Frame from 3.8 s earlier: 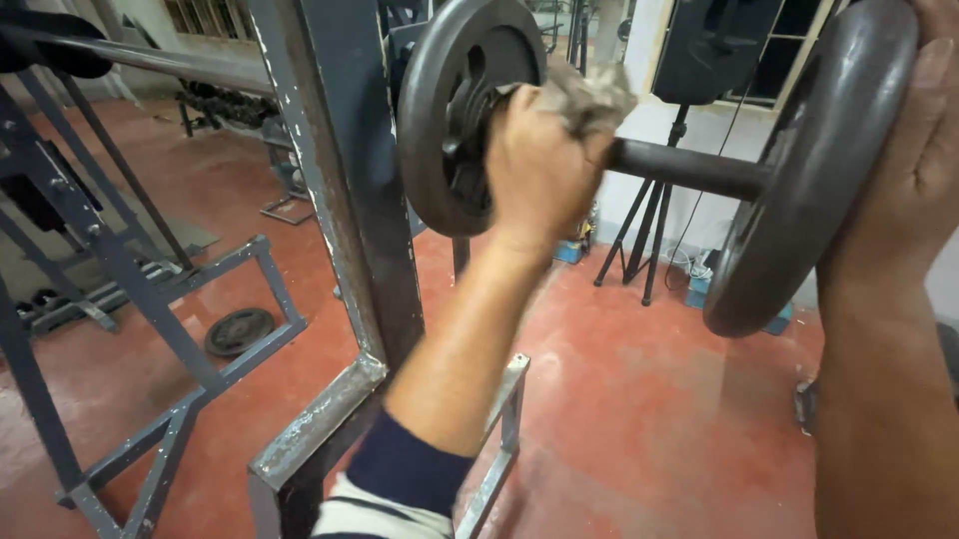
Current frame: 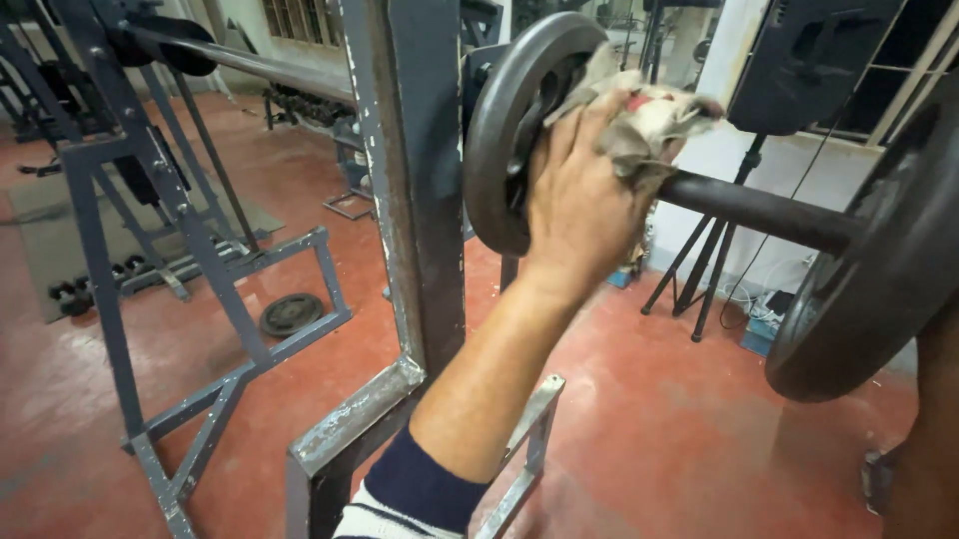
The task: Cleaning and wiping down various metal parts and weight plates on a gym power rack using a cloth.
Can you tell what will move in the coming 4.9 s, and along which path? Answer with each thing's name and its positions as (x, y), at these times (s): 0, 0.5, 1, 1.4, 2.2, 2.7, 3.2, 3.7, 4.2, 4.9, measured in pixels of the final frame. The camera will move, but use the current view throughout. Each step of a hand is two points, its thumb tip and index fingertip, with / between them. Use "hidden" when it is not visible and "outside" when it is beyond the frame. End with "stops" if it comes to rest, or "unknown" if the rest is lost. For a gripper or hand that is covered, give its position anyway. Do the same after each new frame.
grey cleaning cloth: (641, 120) (645, 154) (556, 351) (543, 321) (492, 110) (500, 123) (506, 93) (490, 88) (487, 65) (481, 138)
small black weight plate: (542, 138) (542, 138) (542, 138) (542, 138) (532, 143) (543, 135) (547, 144) (541, 159) (540, 142) (546, 143)
left hand: (676, 171)/(673, 131) (670, 198)/(662, 149) (514, 310)/(544, 307) (481, 296)/(566, 286) (385, 114)/(457, 70) (405, 147)/(468, 117) (479, 263)/(474, 188) (518, 244)/(486, 189) (508, 220)/(481, 179) (500, 243)/(466, 193)

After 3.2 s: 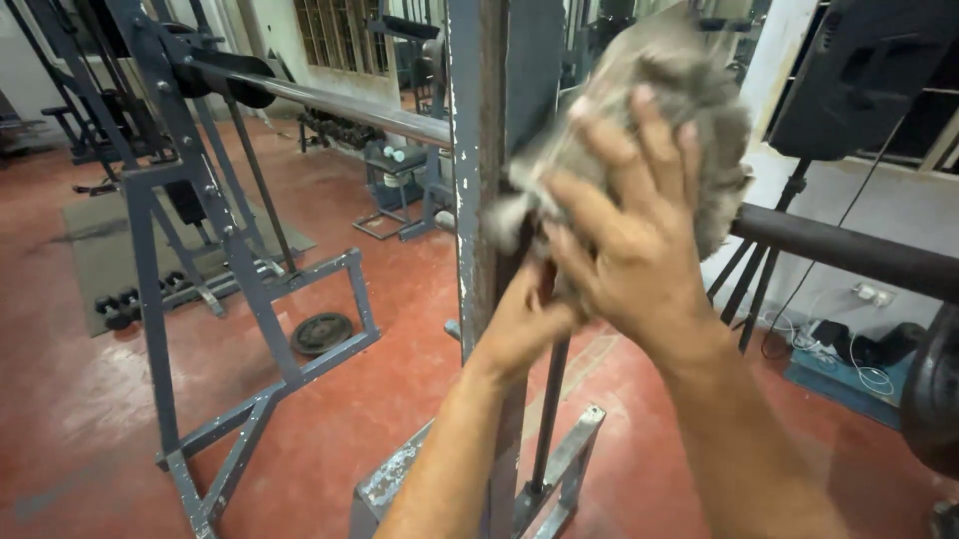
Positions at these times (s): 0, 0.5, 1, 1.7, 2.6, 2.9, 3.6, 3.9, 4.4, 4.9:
grey cleaning cloth: (652, 127) (617, 120) (607, 96) (616, 173) (623, 103) (637, 64) (617, 44) (626, 72) (625, 82) (607, 73)
small black weight plate: (637, 172) (624, 187) (624, 170) (631, 171) (612, 171) (616, 183) (607, 170) (608, 170) (598, 183) (605, 180)
left hand: (595, 300)/(580, 221) (628, 279)/(588, 221) (615, 254)/(581, 210) (604, 277)/(566, 224) (593, 228)/(563, 171) (605, 235)/(569, 165) (609, 251)/(561, 204) (595, 240)/(562, 183) (607, 272)/(560, 238) (604, 228)/(555, 155)
right hand: (565, 202)/(567, 158) (614, 105)/(630, 80) (615, 69)/(640, 68) (563, 233)/(614, 161) (523, 195)/(545, 168) (640, 48)/(655, 47) (625, 63)/(634, 49) (545, 161)/(554, 136) (552, 153)/(565, 133) (595, 102)/(607, 84)

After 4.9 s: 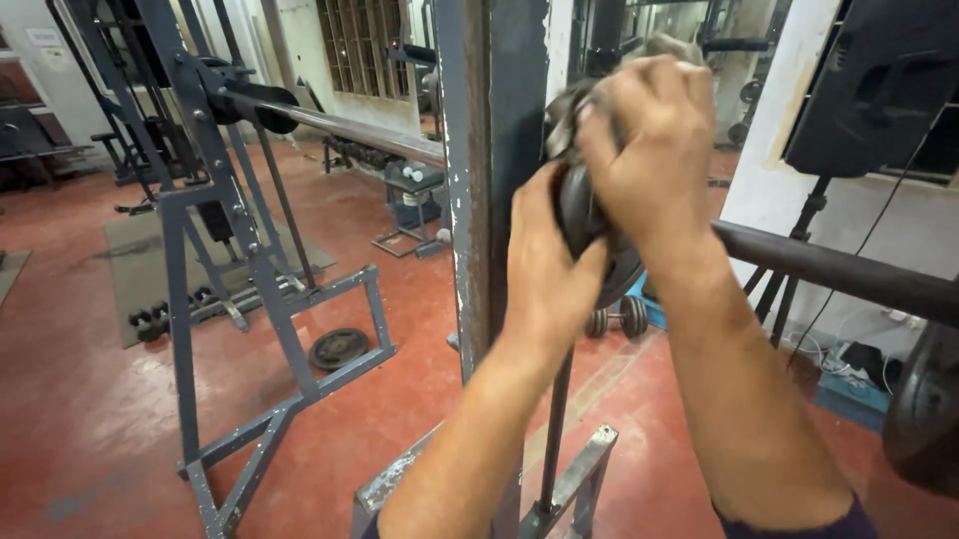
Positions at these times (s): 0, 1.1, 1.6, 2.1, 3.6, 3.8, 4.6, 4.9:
grey cleaning cloth: (599, 97) (635, 89) (594, 89) (610, 76) (617, 112) (625, 114) (680, 92) (629, 85)
left hand: (603, 246)/(552, 176) (604, 272)/(552, 235) (606, 265)/(541, 210) (599, 246)/(548, 208) (599, 270)/(537, 245) (598, 258)/(540, 237) (588, 249)/(553, 201) (594, 264)/(547, 237)
right hand: (589, 125)/(600, 108) (541, 168)/(552, 147) (609, 98)/(618, 85) (633, 69)/(637, 45) (539, 190)/(550, 168) (617, 68)/(632, 74) (606, 118)/(641, 64) (623, 75)/(635, 62)

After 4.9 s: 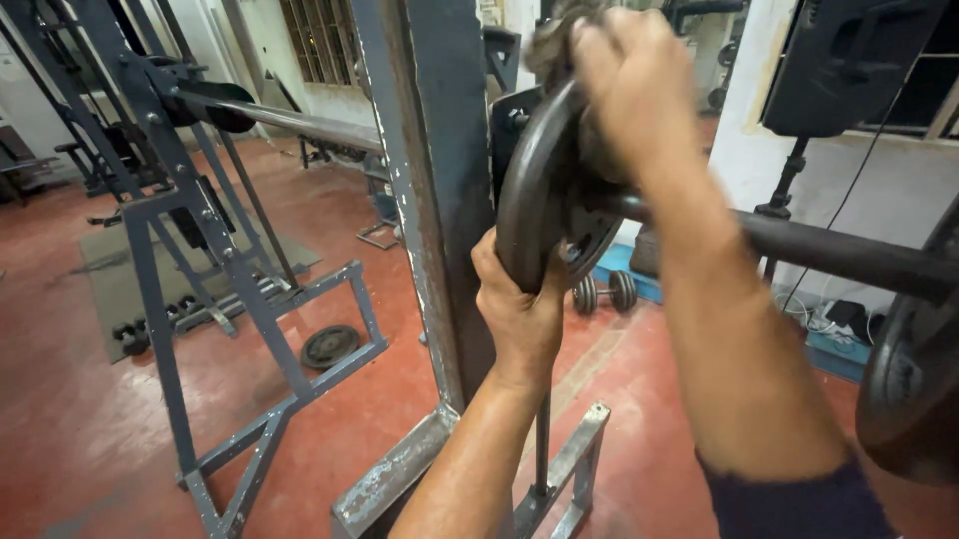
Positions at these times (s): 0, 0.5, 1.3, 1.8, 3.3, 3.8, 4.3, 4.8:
grey cleaning cloth: (577, 60) (598, 57) (588, 33) (560, 273) (571, 290) (574, 273) (583, 234) (564, 218)
left hand: (558, 250)/(507, 225) (573, 255)/(530, 240) (564, 245)/(506, 206) (513, 325)/(507, 266) (551, 168)/(520, 103) (526, 235)/(480, 188) (525, 160)/(501, 107) (486, 226)/(468, 178)
right hand: (569, 49)/(583, 35) (604, 32)/(612, 11) (558, 61)/(571, 61) (551, 318)/(551, 263) (554, 269)/(574, 260) (576, 281)/(579, 261) (581, 261)/(585, 239) (569, 242)/(554, 201)

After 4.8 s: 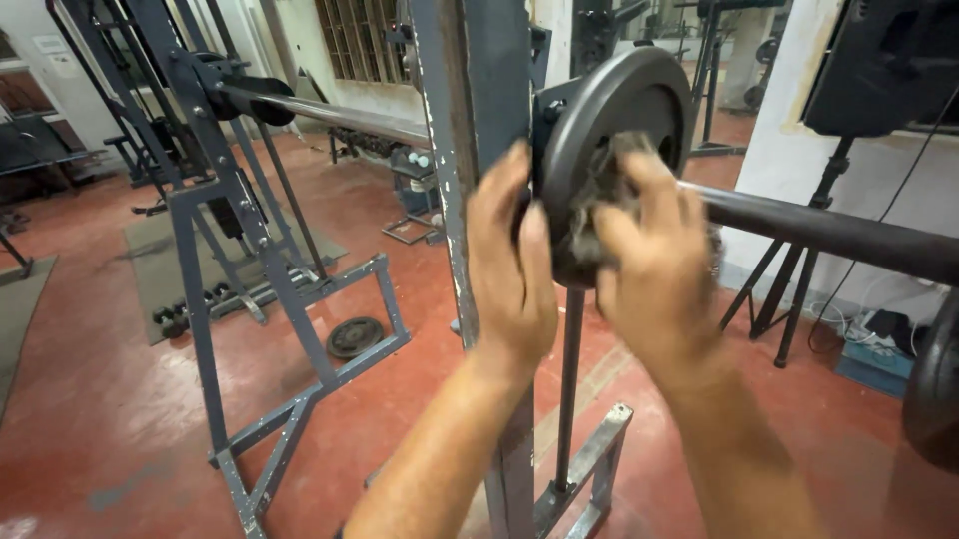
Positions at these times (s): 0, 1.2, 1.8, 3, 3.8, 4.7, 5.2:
grey cleaning cloth: (607, 202) (580, 252) (589, 266) (680, 163) (714, 219) (720, 241) (713, 225)
small black weight plate: (614, 165) (577, 167) (587, 162) (592, 168) stops
left hand: (534, 208)/(518, 164) (539, 178)/(528, 128) (542, 223)/(515, 167) (678, 297)/(665, 219) (783, 136)/(742, 162) (781, 131)/(753, 150) (772, 161)/(741, 185)
right hand: (610, 225)/(599, 185) (586, 215)/(591, 210) (598, 269)/(601, 241) (601, 280)/(626, 196) (714, 203)/(794, 147) (697, 250)/(789, 169) (688, 254)/(798, 162)

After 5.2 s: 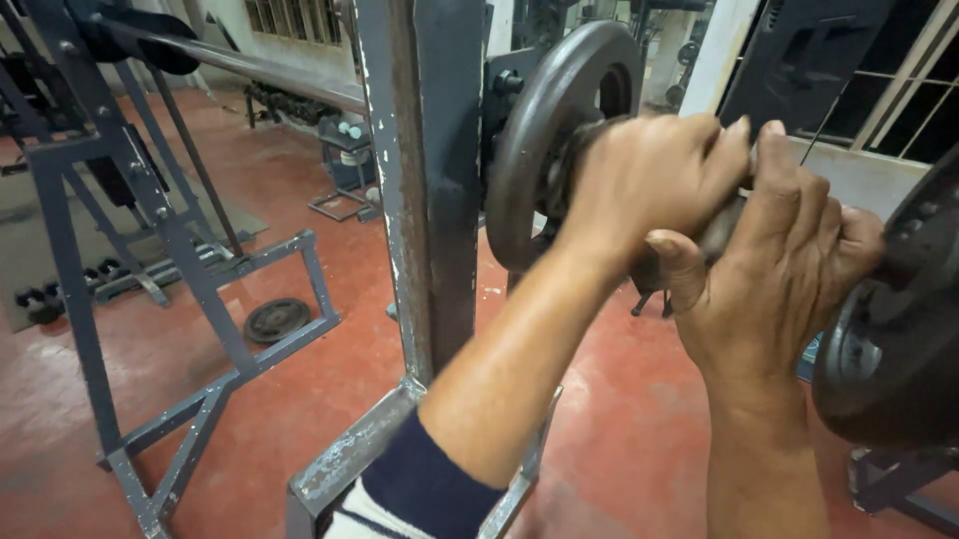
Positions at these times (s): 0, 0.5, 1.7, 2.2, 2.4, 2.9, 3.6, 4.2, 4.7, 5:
grey cleaning cloth: (674, 217) (660, 219) (653, 227) (637, 266) (639, 216) (632, 175) (616, 55) (602, 104) (599, 104) (617, 92)
small black weight plate: (563, 147) (563, 147) (563, 147) (563, 147) (563, 147) (563, 147) (564, 141) (597, 154) (588, 154) (592, 144)
left hand: (742, 153)/(705, 176) (718, 151)/(703, 135) (675, 239)/(628, 207) (585, 182)/(647, 156) (593, 221)/(650, 194) (618, 166)/(653, 168) (602, 75)/outside (600, 111)/(550, 38) (602, 104)/(543, 60) (623, 109)/(563, 40)
right hand: (660, 250)/(778, 156) (653, 245)/(736, 184) (652, 254)/(768, 148) (651, 259)/(755, 156) (662, 265)/(755, 156) (655, 263)/(761, 147) (649, 261)/(738, 179) (640, 221)/(614, 201) (627, 197)/(601, 175) (633, 181)/(605, 161)

